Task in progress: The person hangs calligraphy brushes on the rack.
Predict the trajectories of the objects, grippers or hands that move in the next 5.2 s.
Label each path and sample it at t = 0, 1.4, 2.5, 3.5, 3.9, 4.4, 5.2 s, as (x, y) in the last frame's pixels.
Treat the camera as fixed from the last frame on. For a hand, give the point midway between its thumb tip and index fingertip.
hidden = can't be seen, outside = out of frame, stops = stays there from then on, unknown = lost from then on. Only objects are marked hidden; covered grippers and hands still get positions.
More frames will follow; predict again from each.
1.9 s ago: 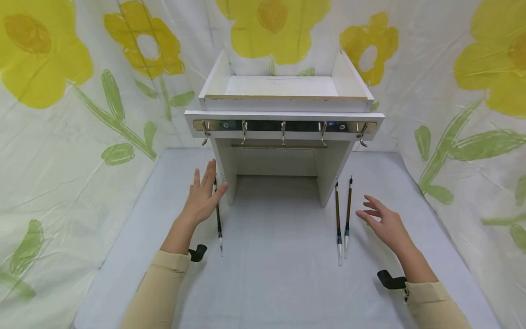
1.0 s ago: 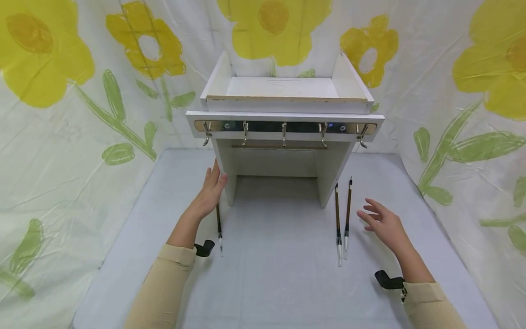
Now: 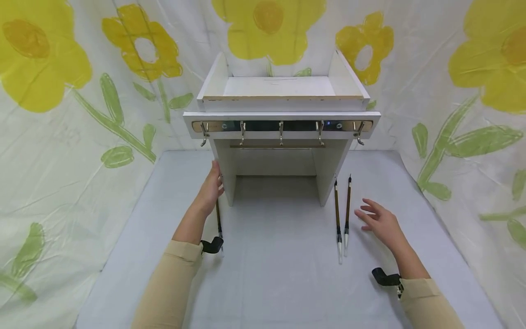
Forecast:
right hand: (356, 205) (352, 205) (347, 203) (343, 206) (344, 206) (348, 203) (350, 206)

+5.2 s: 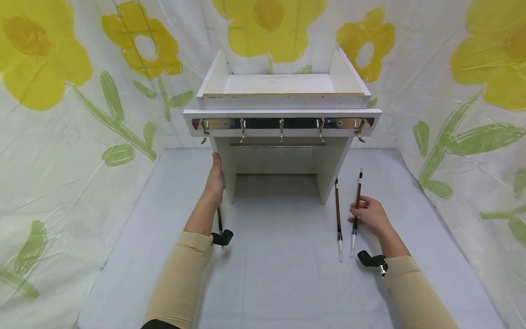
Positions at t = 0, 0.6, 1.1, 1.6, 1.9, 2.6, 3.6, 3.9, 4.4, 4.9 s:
reddish-brown calligraphy brush: (357, 209) (356, 207) (356, 205) (357, 203) (357, 202) (358, 200) (363, 193) (363, 192) (365, 189) (365, 185)
right hand: (351, 204) (352, 200) (352, 198) (353, 196) (353, 195) (355, 192) (359, 185) (359, 183) (360, 181) (361, 178)

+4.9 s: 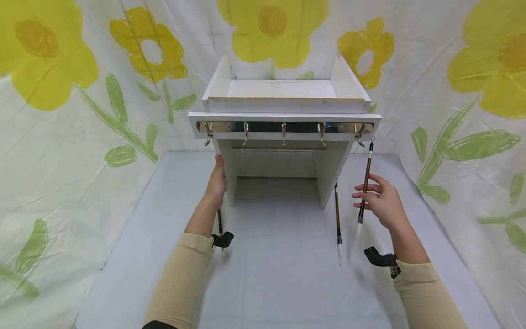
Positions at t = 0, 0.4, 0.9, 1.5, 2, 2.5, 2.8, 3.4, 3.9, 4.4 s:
reddish-brown calligraphy brush: (365, 188) (366, 188) (367, 186) (368, 183) (370, 180) (372, 178) (374, 177) (378, 173) (376, 172) (371, 175)
right hand: (361, 182) (361, 180) (362, 178) (362, 177) (363, 175) (365, 173) (367, 173) (370, 173) (367, 175) (362, 178)

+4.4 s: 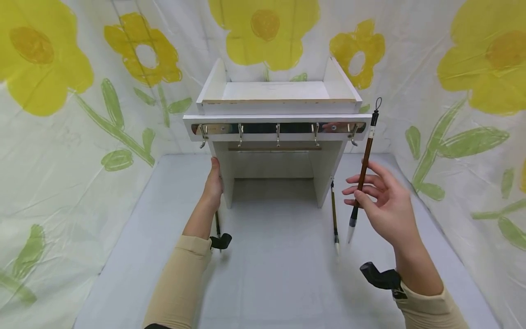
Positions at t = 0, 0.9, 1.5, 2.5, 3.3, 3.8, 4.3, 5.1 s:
reddish-brown calligraphy brush: (363, 174) (340, 177) (330, 183) (321, 197) (319, 202) (320, 205) (317, 206) (313, 204)
right hand: (355, 176) (332, 183) (322, 186) (314, 198) (312, 203) (312, 207) (309, 207) (306, 204)

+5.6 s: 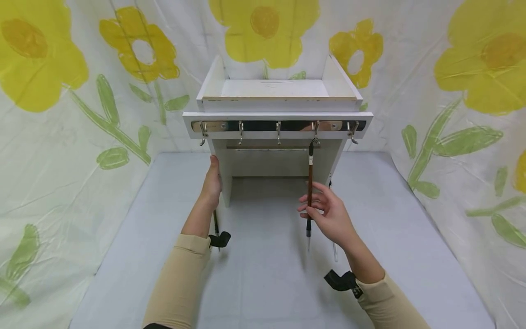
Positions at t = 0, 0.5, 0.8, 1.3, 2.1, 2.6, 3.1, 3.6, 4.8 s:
reddish-brown calligraphy brush: (310, 195) (307, 187) (306, 183) stops
right hand: (303, 196) (297, 191) (296, 188) (303, 184) (319, 186) (327, 189) (335, 191) (336, 194) (333, 202)

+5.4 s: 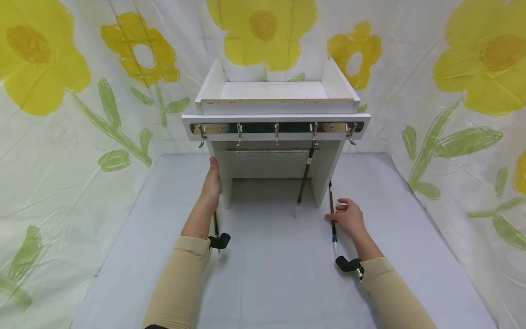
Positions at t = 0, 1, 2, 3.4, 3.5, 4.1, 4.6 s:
golden-brown calligraphy brush: (333, 220) (336, 219) (337, 208) (346, 195) (346, 195) (351, 189) (354, 185)
right hand: (328, 208) (333, 208) (330, 202) (341, 187) (341, 186) (344, 182) (347, 181)

